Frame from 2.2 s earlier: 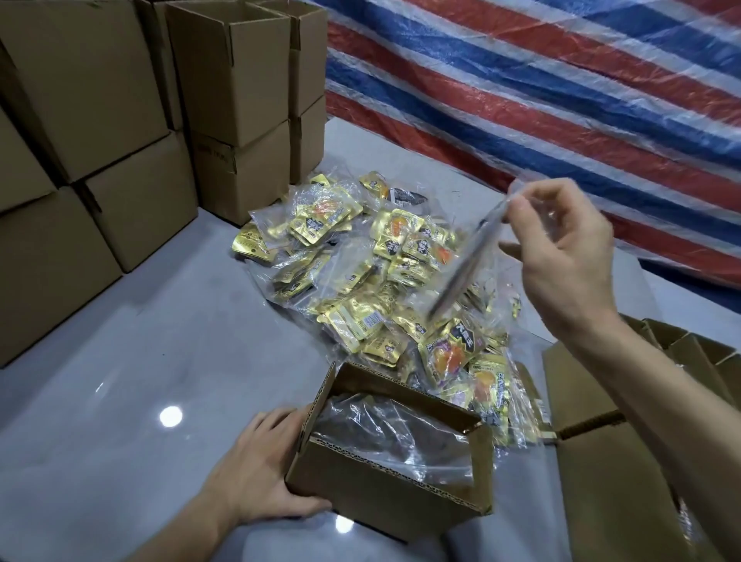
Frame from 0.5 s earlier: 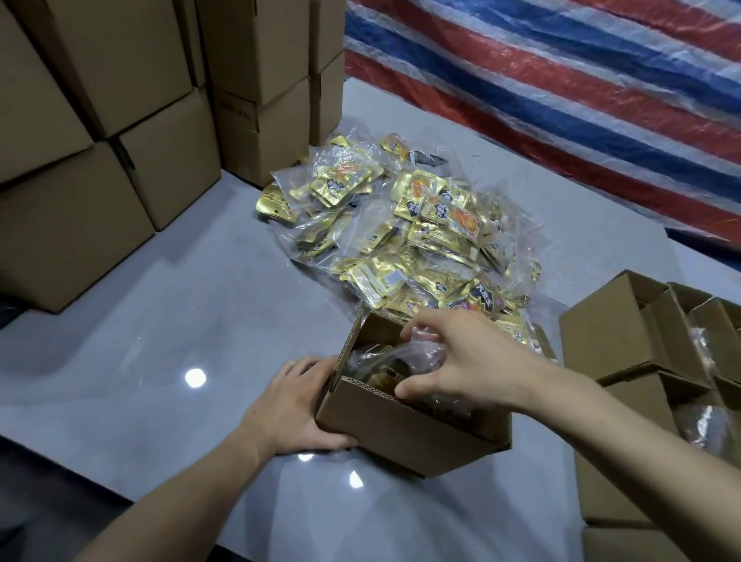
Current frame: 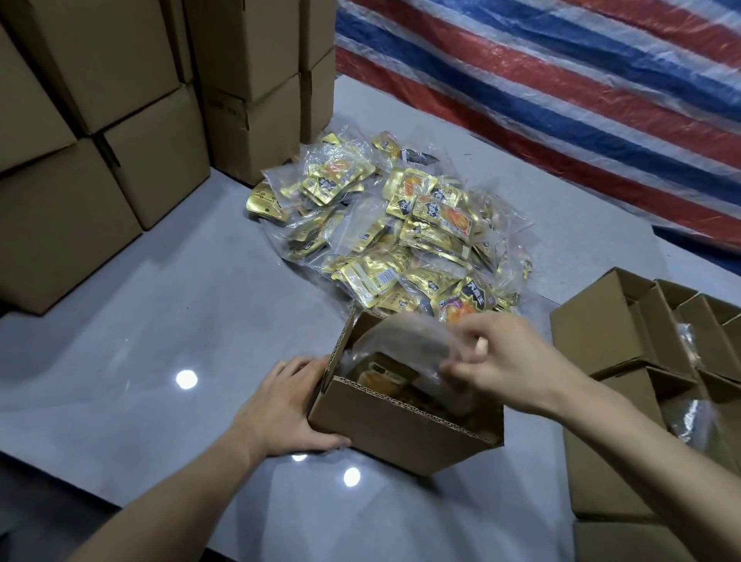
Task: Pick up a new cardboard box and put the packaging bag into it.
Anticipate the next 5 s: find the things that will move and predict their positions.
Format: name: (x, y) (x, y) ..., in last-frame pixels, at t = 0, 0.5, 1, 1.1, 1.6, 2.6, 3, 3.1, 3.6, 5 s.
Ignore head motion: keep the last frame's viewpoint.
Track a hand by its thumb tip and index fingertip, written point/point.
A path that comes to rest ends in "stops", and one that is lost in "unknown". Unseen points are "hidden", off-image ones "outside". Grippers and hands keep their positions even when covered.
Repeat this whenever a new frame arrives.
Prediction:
small open cardboard box: (405, 400) (406, 400) (402, 398) (399, 397) (401, 398) (423, 415) (540, 475) (584, 468) outside outside
clear bag of gold snack packets: (403, 369) (401, 360) (388, 375) (386, 371) (362, 364) (397, 397) (470, 424) (497, 415) (617, 374) (717, 194)
left hand: (349, 441)/(341, 367) (350, 441)/(341, 368) (351, 442)/(343, 367) (352, 442)/(343, 366) (350, 441)/(342, 379) (356, 453)/(351, 399) unknown
right hand: (440, 377)/(469, 366) (447, 354)/(432, 337) (393, 387)/(417, 412) (395, 382)/(408, 425) (361, 346)/(348, 382) (478, 423)/(486, 412) (572, 452)/(569, 428) (610, 451)/(598, 418) outside outside

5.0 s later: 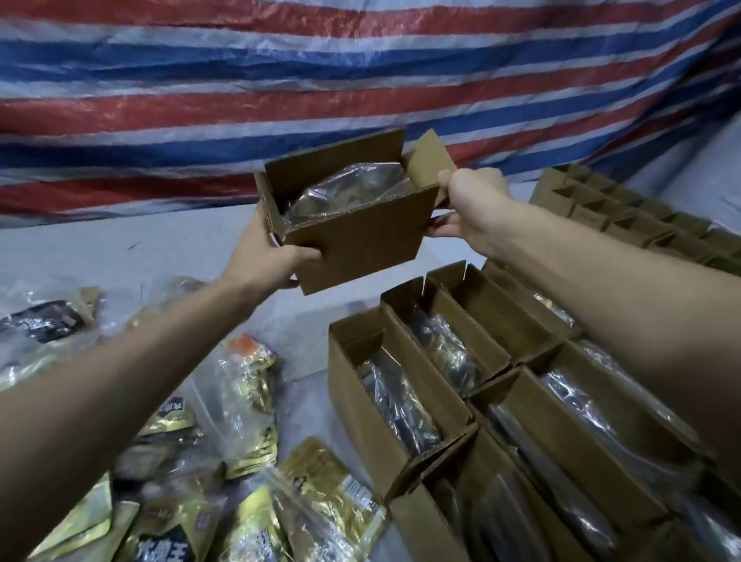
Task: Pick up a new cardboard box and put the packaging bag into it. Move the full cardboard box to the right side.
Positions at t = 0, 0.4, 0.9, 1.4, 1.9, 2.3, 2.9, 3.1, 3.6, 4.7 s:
small open cardboard box: (350, 218) (394, 207) (416, 232) (431, 249) (449, 243) (451, 249) (430, 244) stops
clear bag of gold snack packets: (347, 192) (403, 177) (429, 214) (451, 240) (466, 243) (467, 246) hidden hidden hidden hidden
left hand: (320, 257)/(295, 212) (356, 185)/(353, 188) (387, 201)/(374, 201) (410, 220)/(410, 218) (448, 230)/(427, 231) (432, 241)/(419, 245) (238, 296)/(246, 297) (121, 388)/(136, 383) outside unknown
right hand: (443, 189)/(436, 182) (474, 193)/(471, 183) (475, 227)/(491, 230) (493, 246)/(479, 251) (496, 269)/(490, 265) (503, 277)/(497, 274) (350, 289)/(325, 289) (231, 366)/(225, 362) (205, 469)/(187, 480) outside

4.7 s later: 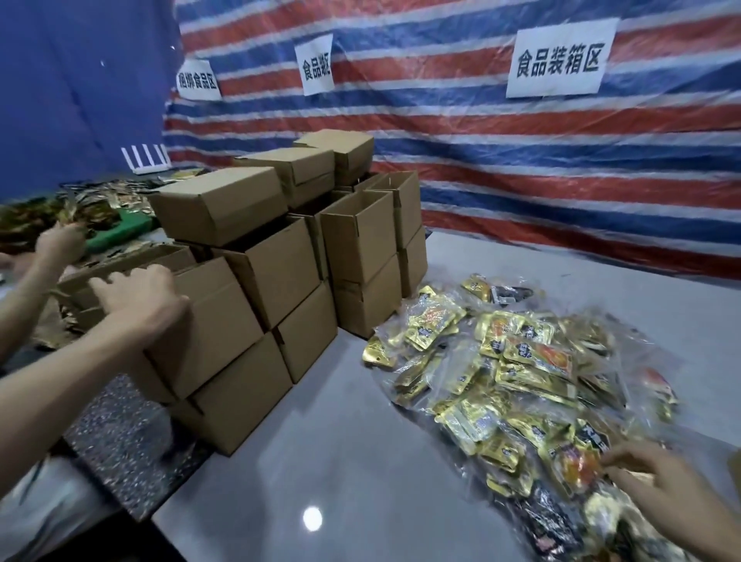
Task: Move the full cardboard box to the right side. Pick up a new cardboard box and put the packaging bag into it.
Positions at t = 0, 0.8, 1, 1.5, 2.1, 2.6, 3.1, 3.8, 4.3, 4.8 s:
small open cardboard box: (195, 327) (277, 343) (429, 443) outside outside outside outside outside outside outside
clear bag with black and gold snack packets: (553, 521) (553, 521) (553, 521) (553, 521) (553, 521) (553, 521) (553, 521) (560, 526) (592, 557) outside
left hand: (187, 297)/(155, 283) (293, 321)/(282, 311) (396, 465)/(400, 464) outside outside/(394, 503) outside outside outside outside outside
right hand: (609, 482)/(598, 479) (551, 479)/(542, 472) (558, 484)/(548, 470) outside outside outside outside (612, 517)/(604, 532) (679, 525)/(678, 524) (593, 561)/outside

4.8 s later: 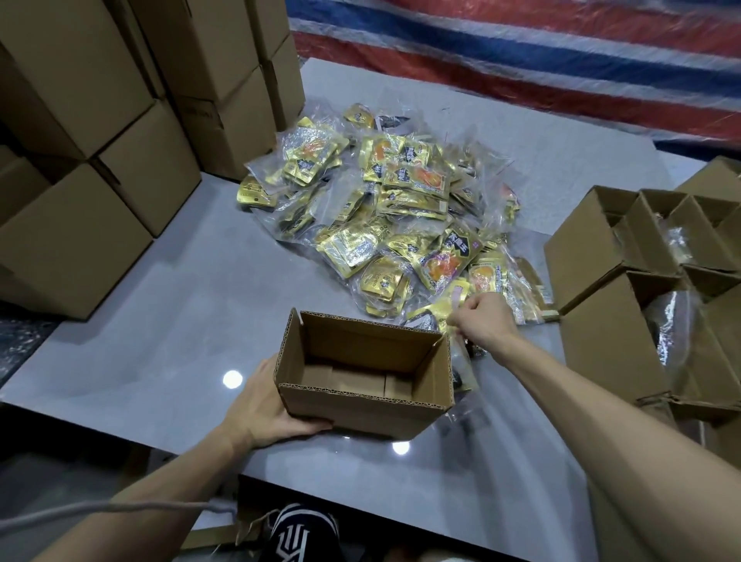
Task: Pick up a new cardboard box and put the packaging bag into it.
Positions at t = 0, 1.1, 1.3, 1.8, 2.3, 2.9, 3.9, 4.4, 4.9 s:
clear bag with black and gold snack packets: (446, 330) (449, 312) (463, 295) (453, 214) (380, 340) (362, 357) (347, 355) (363, 355) (363, 355)
left hand: (331, 422)/(320, 380) (331, 419)/(321, 363) (331, 420)/(322, 365) (332, 421)/(321, 375) (334, 420)/(330, 373) (333, 419)/(322, 373) stops
right hand: (451, 319)/(465, 329) (460, 300)/(454, 295) (486, 267)/(478, 264) (523, 174)/(522, 164) (423, 298)/(407, 297) (398, 338)/(383, 332) (375, 360)/(384, 368) (418, 237)/(423, 260) (420, 244)/(413, 248)

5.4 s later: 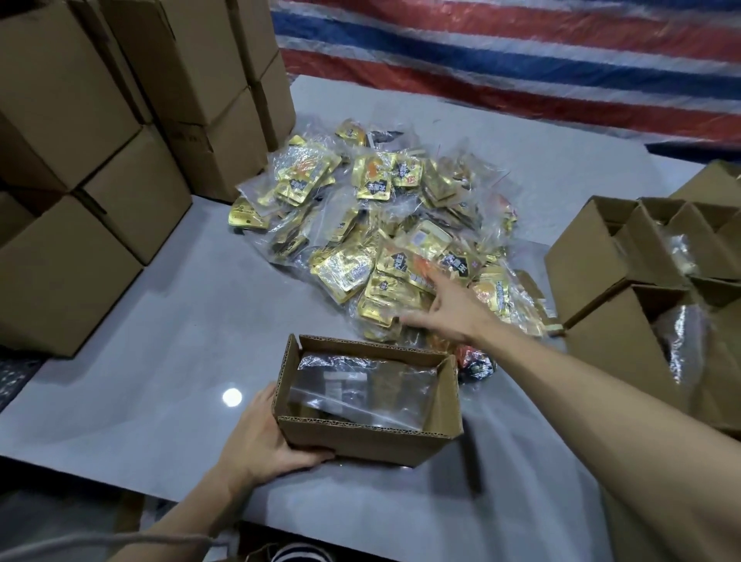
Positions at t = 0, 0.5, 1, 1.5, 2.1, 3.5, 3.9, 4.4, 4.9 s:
small open cardboard box: (368, 402) (368, 404) (367, 403) (367, 400) (366, 404) (367, 434) stops
clear bag of gold snack packets: (399, 278) (402, 289) (412, 300) (413, 278) (443, 279) (387, 369) (390, 399) (383, 384) (380, 385)
left hand: (332, 452)/(326, 415) (331, 453)/(322, 417) (332, 454)/(323, 414) (334, 454)/(325, 410) (327, 466)/(322, 386) (365, 293)/(361, 328) (361, 356)/(328, 369) (344, 341)/(341, 340) (338, 397)/(332, 382)
right hand: (395, 314)/(419, 257) (398, 324)/(429, 268) (404, 304)/(431, 305) (428, 260)/(429, 259) (486, 233)/(466, 242) (435, 361)/(418, 349) (448, 380)/(431, 388) (442, 368)/(415, 360) (424, 369)/(424, 368)

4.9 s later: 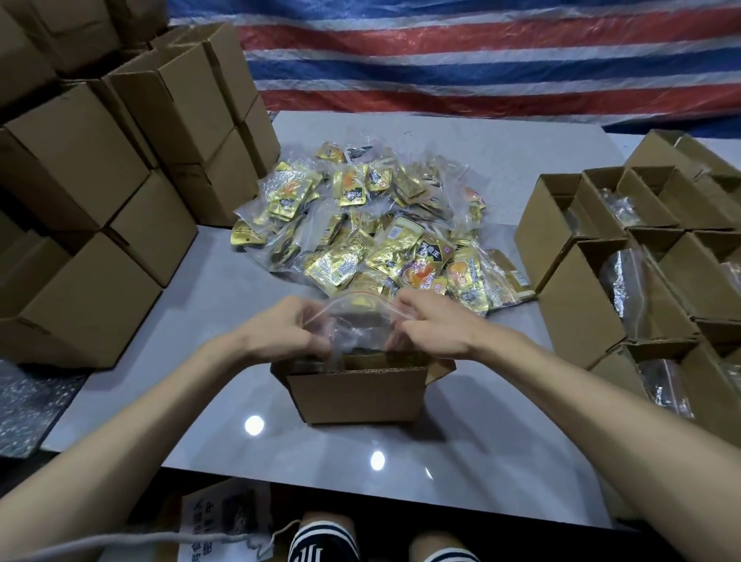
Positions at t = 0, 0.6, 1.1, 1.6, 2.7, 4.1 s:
clear bag of gold snack packets: (361, 338) (363, 344) (359, 342) (354, 364) (348, 354) (358, 360)
left hand: (331, 354)/(324, 343) (331, 339)/(323, 338) (316, 353)/(318, 325) (319, 355)/(329, 358) (352, 372)/(339, 390) (370, 445)/(382, 408)
right hand: (398, 325)/(396, 323) (398, 335)/(393, 338) (406, 333)/(397, 324) (423, 352)/(388, 366) (358, 355)/(387, 385) (347, 355)/(369, 392)

